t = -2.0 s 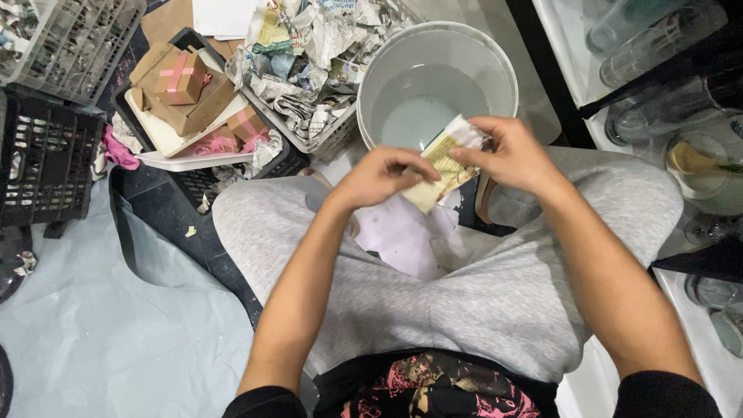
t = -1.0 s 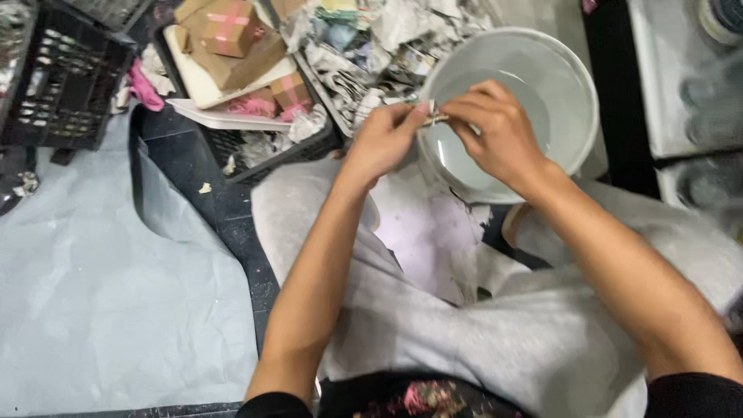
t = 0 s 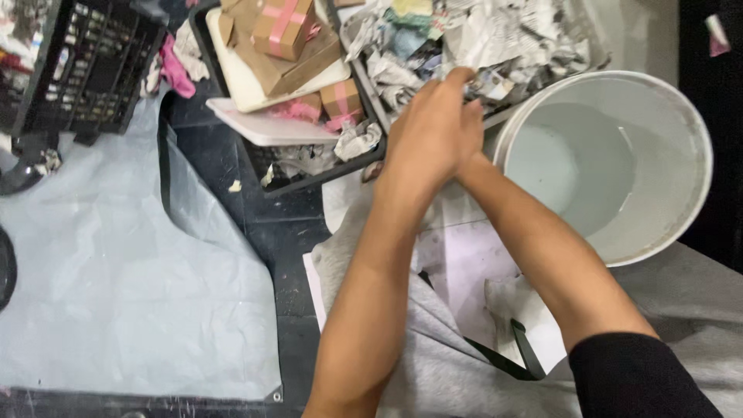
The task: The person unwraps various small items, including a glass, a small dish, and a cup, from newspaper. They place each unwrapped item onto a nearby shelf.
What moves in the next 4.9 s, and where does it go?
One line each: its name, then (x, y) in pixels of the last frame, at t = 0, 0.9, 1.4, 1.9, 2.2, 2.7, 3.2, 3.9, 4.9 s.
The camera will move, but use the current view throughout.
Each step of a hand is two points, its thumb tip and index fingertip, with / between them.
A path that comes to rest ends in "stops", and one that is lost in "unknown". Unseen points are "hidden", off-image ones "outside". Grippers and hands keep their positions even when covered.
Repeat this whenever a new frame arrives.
newspaper sheet with red lettering: hidden hidden hidden hidden hidden hidden outside outside (545, 277)
left hand: (475, 105)/(467, 71) (627, 261)/(659, 246) outside outside outside outside outside outside (540, 323)/(552, 274)
right hand: (412, 123)/(414, 120) (726, 360)/outside outside outside outside outside outside outside (571, 315)/(555, 267)

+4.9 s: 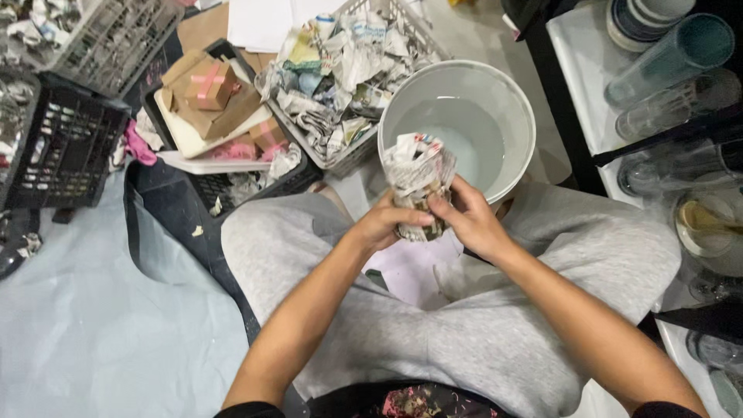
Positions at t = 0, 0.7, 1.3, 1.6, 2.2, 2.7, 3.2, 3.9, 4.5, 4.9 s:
newspaper sheet with red lettering: (419, 183) (431, 187) (397, 175) (413, 172) (453, 196) (470, 195) (476, 200) (446, 209) (451, 180) (462, 193)
left hand: (424, 221)/(433, 189) (427, 172)/(435, 169) (386, 148)/(407, 149) (391, 156)/(411, 154) (430, 174)/(448, 175) (424, 163)/(442, 169) (402, 158)/(436, 157) (422, 180)/(451, 185) (389, 167)/(427, 153) (431, 182)/(446, 168)
right hand: (433, 200)/(425, 175) (458, 177)/(440, 179) (431, 205)/(435, 185) (451, 201)/(449, 184) (468, 181)/(461, 178) (490, 169)/(486, 158) (526, 157)/(555, 122) (442, 213)/(465, 172) (464, 206)/(480, 154) (510, 177)/(492, 167)

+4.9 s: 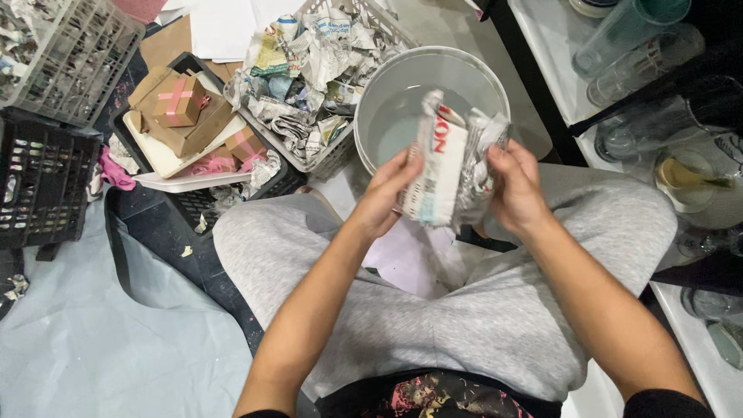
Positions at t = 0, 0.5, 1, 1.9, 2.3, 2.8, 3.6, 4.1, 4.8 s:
newspaper sheet with red lettering: (443, 163) (437, 170) (422, 159) (435, 160) (417, 159) (398, 120) (289, 111) stops
clear glass tumbler: (478, 180) (484, 182) (488, 178) (496, 168) (471, 169) (462, 170) (452, 162) (445, 175) (437, 189)
newspaper sheet with green picture: hidden (486, 147) (492, 159) (496, 163) (470, 159) (462, 160) (459, 151) (453, 171) (469, 168)
left hand: (416, 158)/(433, 144) (424, 164)/(425, 135) (418, 159)/(413, 113) (421, 170)/(414, 122) (407, 158)/(392, 105) (376, 150)/(383, 104) (430, 207)/(453, 147) (428, 207)/(436, 175) (415, 219)/(434, 196)
right hand: (497, 146)/(478, 139) (497, 162)/(470, 140) (498, 172)/(485, 132) (465, 197)/(506, 130) (452, 197)/(473, 133) (447, 191)/(468, 136) (451, 167)/(474, 128) (459, 183)/(460, 175) (471, 162)/(470, 158)

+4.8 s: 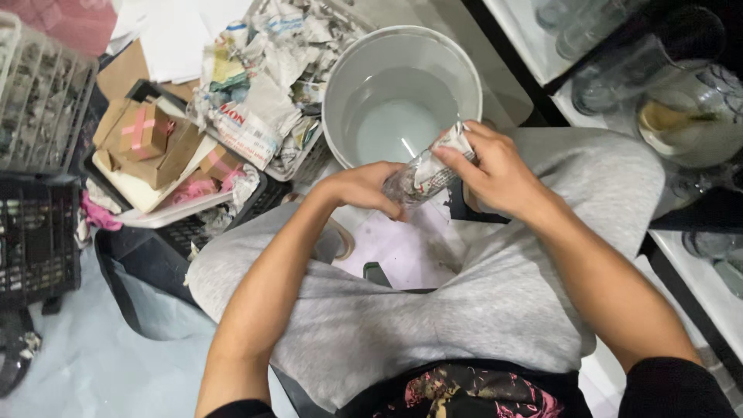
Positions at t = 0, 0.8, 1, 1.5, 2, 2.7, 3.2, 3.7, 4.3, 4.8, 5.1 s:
clear glass tumbler: (416, 182) (724, 308) outside outside outside hidden hidden hidden hidden hidden hidden
newspaper sheet with green picture: (441, 160) (621, 366) (661, 387) outside outside (651, 274) (391, 181) (409, 173) (403, 174) (407, 173) (420, 168)
left hand: (399, 219)/(415, 189) (686, 348)/outside outside outside outside (628, 243)/(609, 246) (410, 192)/(402, 170) (400, 177)/(410, 171) (402, 175)/(405, 163) (403, 177)/(405, 161) (400, 175)/(399, 159)
right hand: (442, 154)/(440, 148) (639, 348)/(624, 347) (677, 376)/(672, 374) outside outside (675, 255)/(654, 239) (417, 190)/(423, 148) (439, 178)/(432, 176) (424, 197)/(422, 178) (443, 173)/(440, 177) (456, 169)/(449, 168)

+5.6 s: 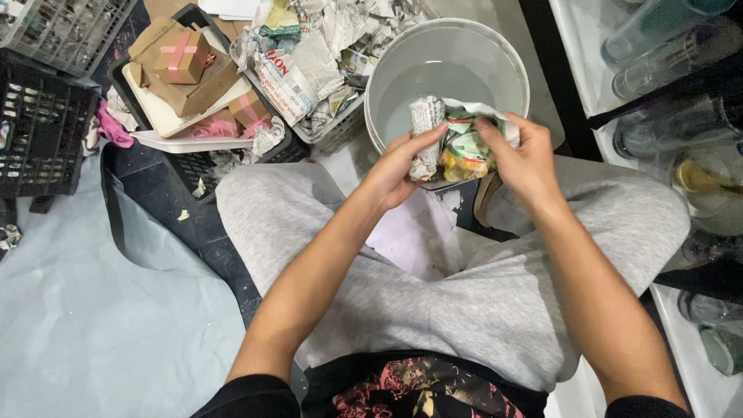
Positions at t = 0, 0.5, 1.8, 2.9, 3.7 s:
newspaper sheet with green picture: (457, 140) (463, 141) (511, 134) (455, 174) (515, 206)
small stemmed glass: hidden hidden hidden (473, 148) outside
left hand: (435, 130)/(445, 127) (428, 120)/(440, 128) (434, 142)/(434, 140) (459, 177)/(460, 161) (502, 215)/(533, 205)
right hand: (479, 126)/(477, 117) (499, 126)/(492, 119) (586, 106)/(624, 72) (476, 147)/(496, 118) outside

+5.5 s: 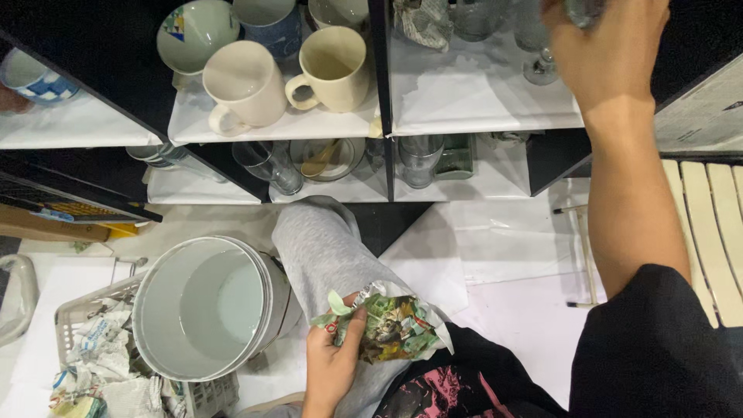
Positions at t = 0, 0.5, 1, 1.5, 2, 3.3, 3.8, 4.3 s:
newspaper sheet with green picture: (385, 325) (382, 328) (340, 307) (244, 380) (238, 392) (226, 359) (233, 366) (232, 358)
left hand: (361, 318)/(361, 301) (357, 318)/(357, 302) (320, 313)/(314, 296) (227, 391)/(198, 373) outside/(175, 407) (211, 390)/(211, 373) (223, 381)/(209, 371) (222, 375)/(206, 379)

